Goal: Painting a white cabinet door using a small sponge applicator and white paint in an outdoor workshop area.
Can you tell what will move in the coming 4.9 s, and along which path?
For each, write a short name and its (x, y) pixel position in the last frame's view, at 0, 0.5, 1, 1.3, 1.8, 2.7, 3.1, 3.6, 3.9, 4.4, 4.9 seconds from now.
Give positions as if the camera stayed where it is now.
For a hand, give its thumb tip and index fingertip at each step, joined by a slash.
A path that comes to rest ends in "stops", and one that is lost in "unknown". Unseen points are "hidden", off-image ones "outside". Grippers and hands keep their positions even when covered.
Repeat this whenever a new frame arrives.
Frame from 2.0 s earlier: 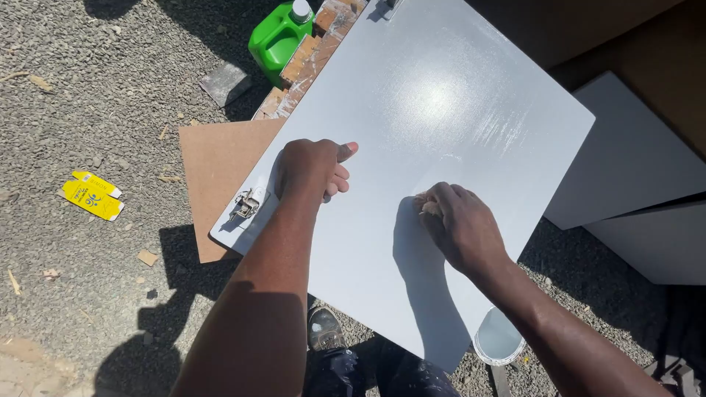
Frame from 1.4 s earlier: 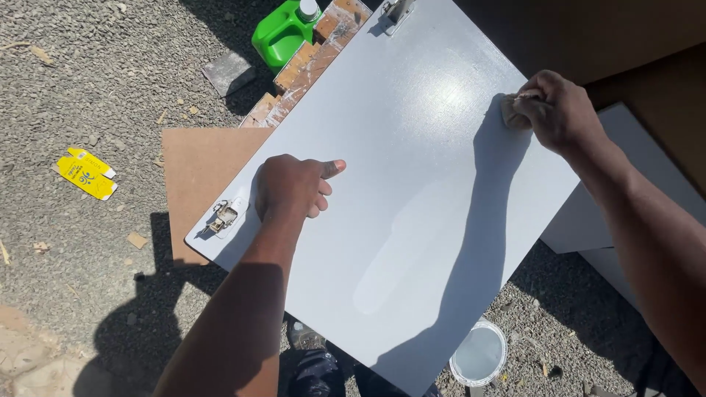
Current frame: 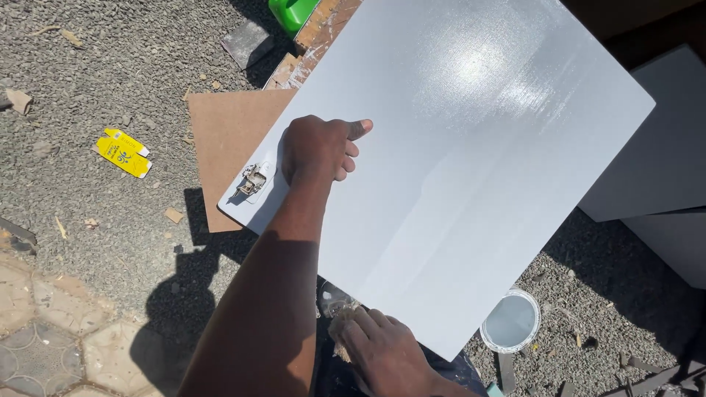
small round sponge applicator: (343, 330) (576, 3) (354, 286) (358, 339) (453, 356) (521, 329) (506, 311) (493, 299) (495, 299) (493, 317) (495, 326)
left hand: (346, 140)/(333, 137) (343, 151)/(339, 146) (360, 133)/(346, 156) (348, 140)/(331, 137) (362, 148)/(365, 177) (517, 378)/(503, 350) (550, 388)/(527, 346) (537, 380)/(515, 344) (533, 374)/(510, 342) (511, 350)/(489, 331) (490, 314)/(477, 314)
right hand: (350, 343)/(350, 320) (580, 6)/(590, 0) (360, 292)/(368, 279) (368, 378)/(346, 339) (463, 367)/(467, 368) (527, 329)/(522, 326) (504, 314)/(509, 306) (491, 303)/(489, 307) (493, 299)/(489, 306) (503, 320)/(503, 318) (501, 320)/(499, 322)

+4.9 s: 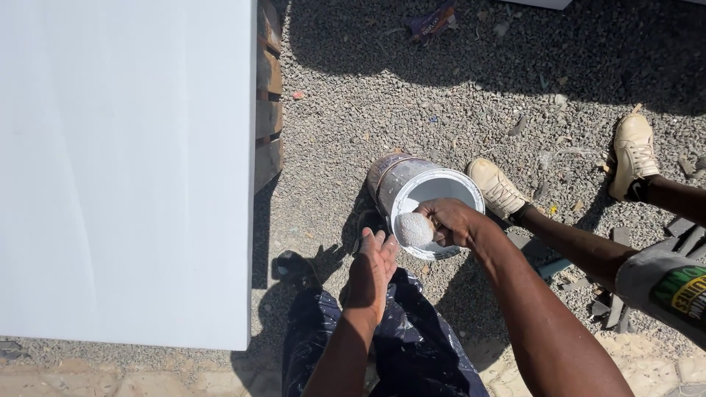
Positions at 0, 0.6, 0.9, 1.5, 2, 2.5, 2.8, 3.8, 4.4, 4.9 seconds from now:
small round sponge applicator: (416, 229) (417, 224) (424, 197) (421, 192) (413, 220) (420, 230) (416, 233) (428, 229) (442, 232) (244, 188)
left hand: (364, 228)/(379, 228) (366, 229)/(376, 227) (390, 231)/(383, 224) (398, 229)/(389, 223) (386, 235)/(387, 230) (376, 227)/(389, 219) (374, 226)/(388, 218) (366, 224)/(383, 218) (421, 301)/(432, 280) outside
right hand: (421, 217)/(419, 221) (423, 211)/(421, 222) (420, 204)/(425, 197) (422, 202)/(421, 203) (431, 213)/(427, 214) (421, 215)/(430, 218) (413, 216)/(423, 220) (424, 216)/(432, 221) (455, 229)/(433, 221) (248, 171)/(232, 159)

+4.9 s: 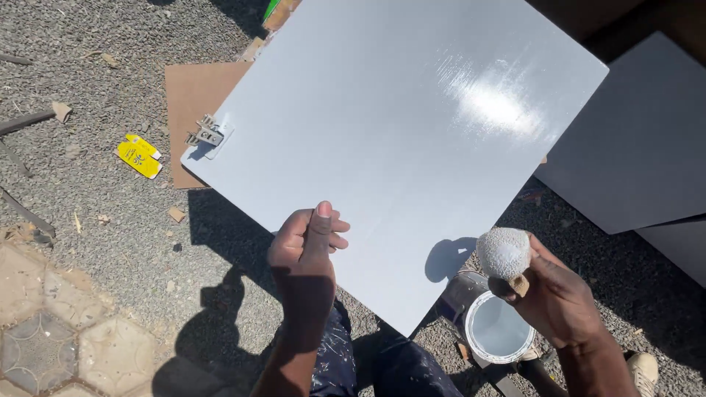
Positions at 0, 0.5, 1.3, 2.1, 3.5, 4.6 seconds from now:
small round sponge applicator: (504, 256) (361, 95) (326, 157) (291, 200) (276, 187) (235, 182)
left hand: (323, 210)/(336, 226) (225, 129)/(194, 110) (265, 140)/(277, 98) (269, 133)/(275, 96) (265, 146)/(273, 102) (260, 94)/(265, 100)
right hand: (526, 252)/(499, 238) (362, 104)/(366, 88) (327, 176)/(317, 158) (293, 209)/(297, 199) (280, 208)/(272, 188) (229, 198)/(228, 196)

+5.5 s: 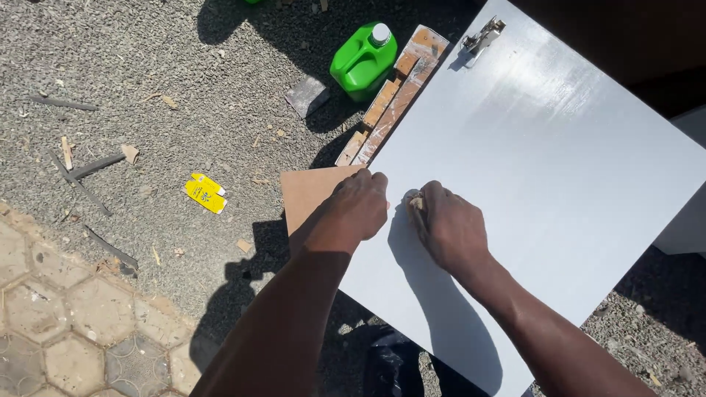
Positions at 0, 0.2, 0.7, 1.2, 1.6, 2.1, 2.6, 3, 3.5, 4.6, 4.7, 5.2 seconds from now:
small round sponge applicator: (415, 205) (331, 344) (572, 382) (571, 364) (558, 338) (553, 336) (551, 350) (551, 359) (569, 367) (429, 264) (415, 262) (399, 229)
metal cabinet hinge: hidden hidden (332, 243) (332, 243) (332, 243) (332, 243) (332, 243) (332, 243) (332, 243) (334, 237) (333, 235) (326, 220)
left hand: (383, 201)/(377, 192) (394, 192)/(376, 183) (526, 379)/(518, 376) outside outside/(571, 395) outside/(561, 390) outside/(560, 395) outside/(559, 396) outside (343, 246)/(330, 234) (337, 240)/(329, 233) (293, 202)/(307, 214)
right hand: (418, 206)/(431, 208) (338, 336)/(350, 331) outside/(586, 387) (571, 366)/(572, 360) (553, 337)/(556, 336) (550, 339)/(549, 341) (564, 355)/(557, 347) (561, 350)/(558, 356) (575, 354)/(567, 357) (439, 258)/(421, 247) (426, 252)/(409, 246) (407, 223)/(402, 216)

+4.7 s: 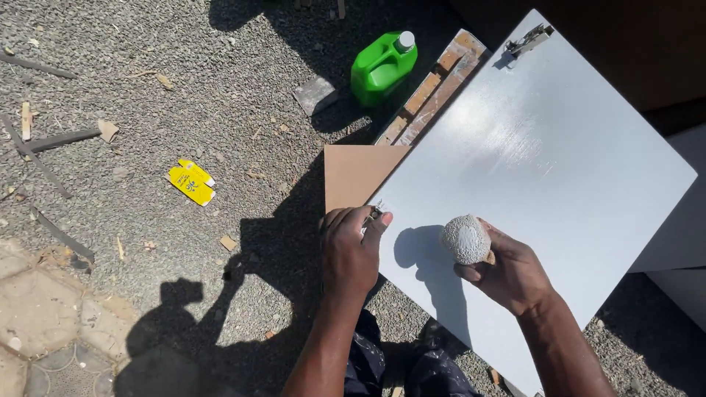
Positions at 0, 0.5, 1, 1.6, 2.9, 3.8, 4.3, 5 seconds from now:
small round sponge applicator: (466, 240) (444, 210) (419, 207) (454, 166) (493, 119) (419, 176) (502, 62) (352, 253)
metal cabinet hinge: (374, 214) (360, 201) (353, 195) (365, 207) (374, 216) (372, 204) (370, 207) (364, 211)
left hand: (390, 213)/(374, 210) (338, 175)/(343, 193) (333, 181)/(324, 186) (364, 198)/(355, 191) (361, 207)/(366, 198) (356, 184)/(365, 191) (360, 206)/(363, 193) (344, 198)/(363, 193)
right hand: (479, 230)/(459, 225) (456, 203)/(445, 198) (423, 215)/(420, 200) (446, 174)/(442, 167) (499, 123)/(498, 119) (431, 171)/(428, 155) (503, 73)/(508, 68) (353, 266)/(358, 242)

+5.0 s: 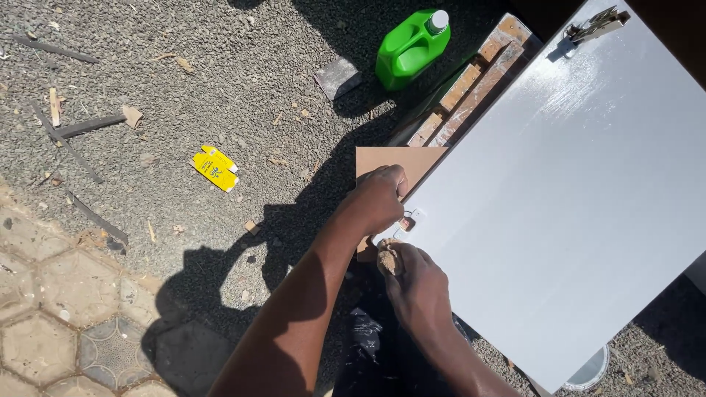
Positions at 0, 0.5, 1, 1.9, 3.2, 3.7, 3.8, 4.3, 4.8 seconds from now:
small round sponge applicator: (388, 257) (389, 280) (446, 184) (650, 40) outside (584, 184) (593, 220) (667, 390) outside
metal cabinet hinge: (404, 218) (407, 218) (405, 215) hidden hidden (371, 203) stops
left hand: (382, 203)/(401, 197) (395, 199)/(405, 198) (394, 189)/(405, 191) outside/(585, 6) outside (595, 36)/(572, 11) (571, 111)/(579, 89) outside/(665, 386) outside
right hand: (390, 270)/(394, 245) (386, 289)/(389, 272) (458, 207)/(441, 191) (653, 52)/(657, 25) (630, 14)/(623, 11) (606, 187)/(598, 190) (612, 234)/(608, 227) outside/(673, 368) outside

